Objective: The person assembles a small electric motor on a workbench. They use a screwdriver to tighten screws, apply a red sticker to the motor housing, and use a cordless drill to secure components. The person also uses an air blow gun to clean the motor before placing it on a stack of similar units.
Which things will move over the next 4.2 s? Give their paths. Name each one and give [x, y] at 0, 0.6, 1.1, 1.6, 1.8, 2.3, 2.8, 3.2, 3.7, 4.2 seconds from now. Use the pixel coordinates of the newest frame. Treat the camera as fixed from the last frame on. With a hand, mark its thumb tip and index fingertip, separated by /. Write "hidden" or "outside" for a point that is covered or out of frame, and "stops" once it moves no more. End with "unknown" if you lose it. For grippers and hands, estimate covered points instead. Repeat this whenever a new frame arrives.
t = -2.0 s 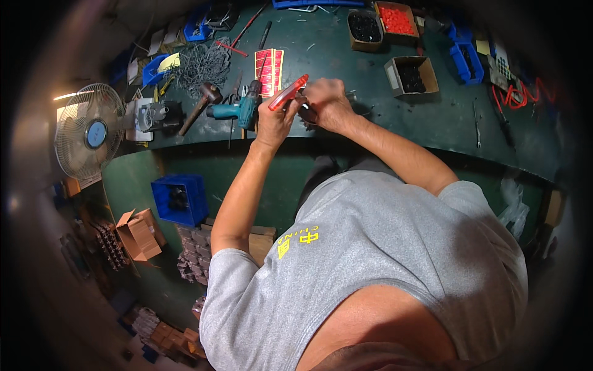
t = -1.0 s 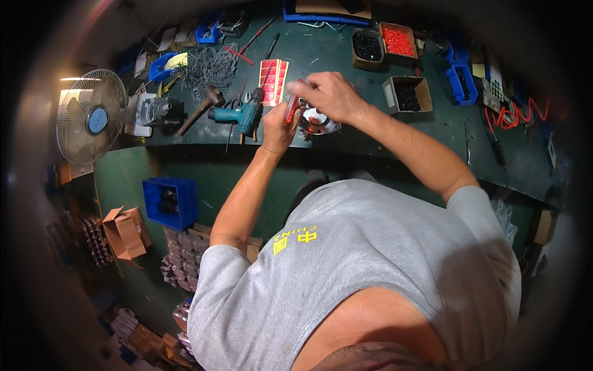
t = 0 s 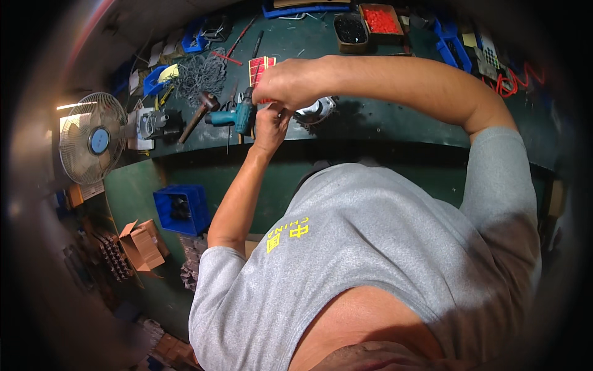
red T-handle hex key: [259, 98] [274, 105] [265, 107] [260, 110] [257, 106] [265, 106] [272, 94] [279, 94] [282, 86] [287, 84]
left hand: [290, 110]/[288, 99] [288, 110]/[288, 104] [287, 111]/[286, 107] [281, 110]/[279, 108] [280, 110]/[277, 106] [282, 108]/[277, 103] [285, 100]/[281, 99] [290, 102]/[289, 95] [293, 100]/[288, 93] [296, 99]/[291, 94]
right hand: [282, 113]/[278, 101] [308, 83]/[308, 77] [305, 83]/[309, 86] [304, 84]/[305, 84] [304, 84]/[307, 85] [307, 84]/[311, 86] [316, 82]/[322, 87] [323, 82]/[322, 80] [309, 99]/[300, 88] [298, 107]/[289, 94]

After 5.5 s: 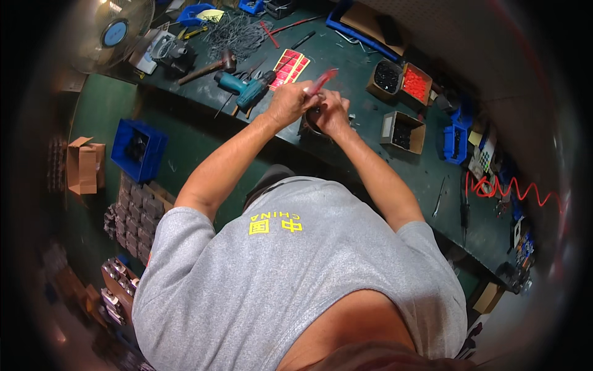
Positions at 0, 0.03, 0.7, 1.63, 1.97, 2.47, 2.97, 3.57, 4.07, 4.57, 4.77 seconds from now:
red T-handle hex key: [320, 84] [321, 85] [320, 80] [294, 60] [292, 60] [291, 58] [262, 71] [300, 60] [337, 64] stops
small silver metal piece: hidden hidden hidden [329, 87] [326, 83] [319, 77] [331, 87] [340, 96] stops
left hand: [319, 98]/[316, 93] [319, 98]/[316, 92] [317, 94]/[315, 88] [296, 50]/[296, 58] [293, 49]/[295, 56] [291, 48]/[294, 57] [268, 66]/[267, 74] [303, 73]/[299, 71] [243, 110]/[248, 96] [238, 90]/[251, 80] [237, 92]/[250, 78]
right hand: [313, 111]/[313, 93] [312, 111]/[312, 93] [313, 112]/[311, 103] [339, 79]/[326, 81] [333, 80]/[328, 82] [316, 72]/[314, 82] [368, 89]/[364, 88] [398, 129]/[400, 125] [401, 140]/[402, 137] [400, 133]/[400, 129] [379, 124]/[378, 122]

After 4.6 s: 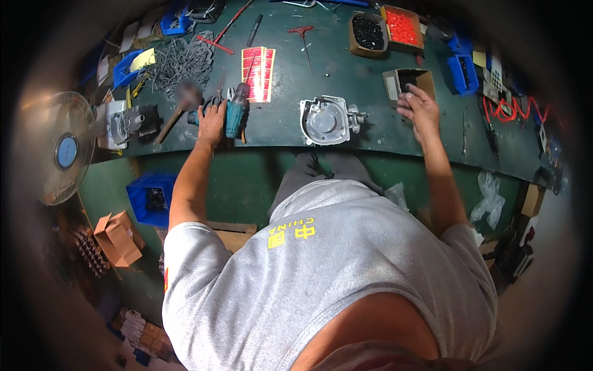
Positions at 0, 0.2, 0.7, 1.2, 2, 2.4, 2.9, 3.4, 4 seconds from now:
teal cordless drill: [232, 114] [231, 116] [231, 188] [257, 194] [233, 191] [269, 172] [296, 151] [308, 137] [313, 130]
small black screw: hidden [388, 100] [332, 91] [329, 95] [307, 115] [305, 119] hidden hidden hidden
left hand: [218, 118]/[224, 100] [219, 121]/[223, 101] [251, 185]/[242, 173] [271, 195]/[263, 184] [243, 198]/[231, 177] [261, 178]/[257, 149] [271, 166]/[265, 142] [274, 163]/[269, 137] [281, 163]/[277, 136]
right hand: [408, 94]/[406, 88] [387, 103]/[384, 99] [341, 91]/[338, 85] [341, 89]/[336, 85] [319, 113]/[310, 110] [316, 116]/[299, 109] [333, 102]/[334, 79] [334, 110]/[327, 95] [334, 112]/[326, 96]

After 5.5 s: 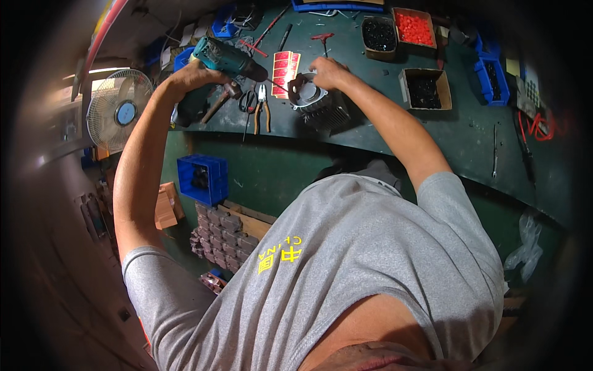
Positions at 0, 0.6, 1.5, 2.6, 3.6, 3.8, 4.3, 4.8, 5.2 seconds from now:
teal cordless drill: [225, 59] [248, 104] [244, 110] [252, 96] [382, 97] [371, 100] [330, 105] [304, 125] [303, 129]
small black screw: hidden hidden hidden hidden hidden hidden [465, 82] [429, 83] [429, 90]
left hand: [227, 80]/[225, 74] [246, 130]/[249, 102] [241, 139]/[248, 113] [259, 121]/[265, 102] [393, 110]/[390, 116] [382, 113]/[381, 119] [343, 122]/[345, 121] [322, 140]/[324, 135] [319, 144]/[321, 138]
right hand: [319, 78]/[311, 70] [335, 101]/[328, 88] [315, 112]/[311, 98] [401, 104]/[398, 99] [488, 91]/[487, 89] [491, 92]/[490, 90] [471, 88]/[465, 79] [432, 90]/[429, 77] [434, 97]/[430, 83]

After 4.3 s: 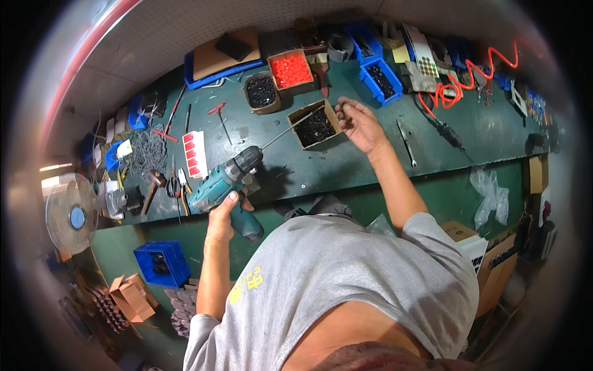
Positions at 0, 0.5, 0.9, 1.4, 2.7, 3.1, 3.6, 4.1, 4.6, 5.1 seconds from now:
teal cordless drill: [223, 183] [209, 206] [209, 210] [207, 209] [207, 209] [208, 209] [211, 215] [214, 216] [219, 215] [223, 208]
small black screw: [341, 104] [301, 125] [302, 132] [307, 136] [309, 142] [310, 144] [310, 148] [314, 145] [314, 143] [318, 131]
left hand: [235, 194]/[242, 189] [225, 215]/[228, 208] [224, 219]/[227, 211] [222, 219]/[223, 206] [221, 219]/[224, 214] [222, 220]/[225, 214] [230, 228]/[228, 222] [233, 230]/[232, 219] [238, 226]/[236, 219] [243, 219]/[243, 209]
right hand: [347, 107]/[341, 100] [305, 132]/[301, 120] [308, 137]/[302, 125] [311, 138]/[307, 130] [312, 144]/[308, 138] [314, 147]/[309, 141] [317, 147]/[312, 144] [319, 138]/[318, 147] [318, 135]/[319, 145] [327, 117]/[309, 127]

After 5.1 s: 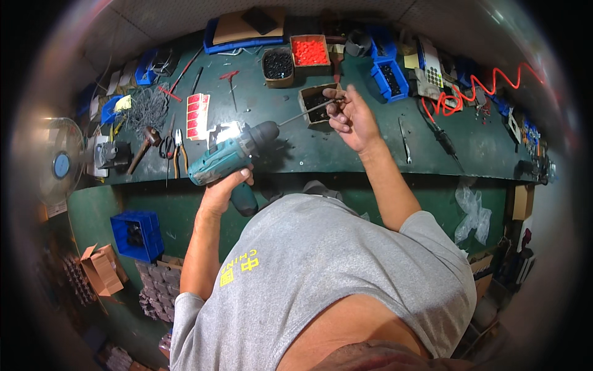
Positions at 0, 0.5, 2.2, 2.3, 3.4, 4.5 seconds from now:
teal cordless drill: [228, 158] [226, 154] [148, 203] [145, 206] [125, 208] [124, 196]
orange-handled pliers: [179, 149] [179, 149] [179, 149] [179, 149] [182, 149] [152, 141]
left hand: [247, 172]/[247, 163] [245, 169]/[246, 163] [162, 204]/[168, 196] [158, 207]/[163, 199] [132, 210]/[137, 205] [131, 199]/[138, 194]
right hand: [348, 87]/[329, 94] [341, 88]/[325, 87] [183, 126]/[182, 133] [179, 134]/[180, 139] [188, 149]/[190, 150] [179, 158]/[168, 149]

